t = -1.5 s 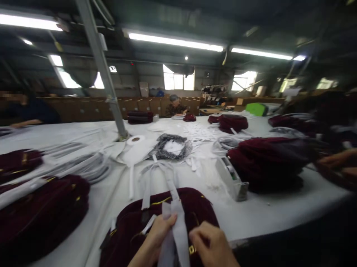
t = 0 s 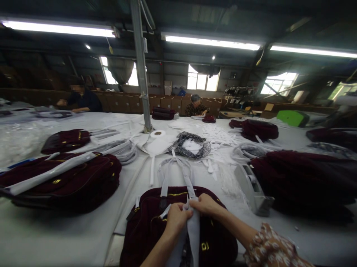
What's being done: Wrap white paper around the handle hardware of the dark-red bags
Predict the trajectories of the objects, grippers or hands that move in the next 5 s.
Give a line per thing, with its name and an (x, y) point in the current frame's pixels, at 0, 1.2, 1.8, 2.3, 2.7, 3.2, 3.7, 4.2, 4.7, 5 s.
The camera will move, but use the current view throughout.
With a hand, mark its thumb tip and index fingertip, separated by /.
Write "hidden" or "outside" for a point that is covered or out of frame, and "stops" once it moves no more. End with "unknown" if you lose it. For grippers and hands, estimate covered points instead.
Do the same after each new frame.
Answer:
white wrapping paper sheet: (189, 231) (194, 231) (189, 229) (191, 224) (191, 216) (191, 214) (191, 214) (193, 226) (195, 226) (197, 228)
small piece of clear tape: hidden hidden hidden hidden hidden hidden (271, 203) (211, 200) hidden hidden
left hand: (191, 213)/(192, 211) (195, 214)/(194, 203) (193, 198)/(197, 211) (194, 203)/(194, 208) (193, 205)/(193, 210) (193, 205)/(193, 211) (195, 206)/(194, 209) (196, 205)/(194, 210) stops
right hand: (192, 202)/(199, 209) (192, 196)/(194, 206) (193, 195)/(194, 206) (193, 199)/(198, 211) (269, 185)/(266, 190) (268, 190)/(267, 193) (272, 207)/(270, 212) (216, 202)/(216, 210) (194, 201)/(200, 211) (195, 201)/(202, 209)

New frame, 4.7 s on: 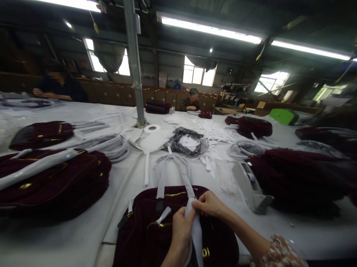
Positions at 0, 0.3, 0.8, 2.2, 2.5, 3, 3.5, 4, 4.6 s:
white wrapping paper sheet: (195, 230) (197, 232) (193, 230) (190, 210) (187, 232) (193, 243) (191, 246) (191, 251) (190, 252)
left hand: (196, 207)/(195, 214) (198, 208)/(196, 215) (195, 205)/(196, 211) (193, 200)/(196, 206) (194, 202)/(198, 207) (196, 209)/(196, 216) (192, 229)/(193, 220) (182, 240)/(189, 238) (183, 261)/(191, 245)
right hand: (194, 203)/(200, 213) (194, 203)/(201, 211) (194, 199)/(199, 208) (198, 201)/(195, 205) (200, 201)/(198, 206) (194, 220)/(193, 235) (190, 222)/(187, 229) (188, 230)/(187, 238) (187, 231)/(187, 241)

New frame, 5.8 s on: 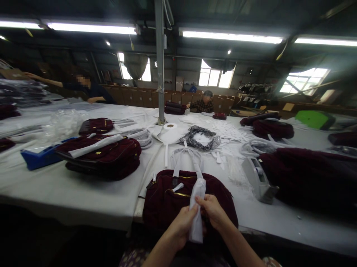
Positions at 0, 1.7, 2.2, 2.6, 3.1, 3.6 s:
small piece of clear tape: hidden hidden (275, 200) (285, 208) (207, 211) hidden
right hand: (195, 196)/(196, 204) (270, 179)/(273, 183) (276, 196)/(276, 202) (284, 205)/(284, 212) (209, 209)/(208, 214) (195, 202)/(203, 217)

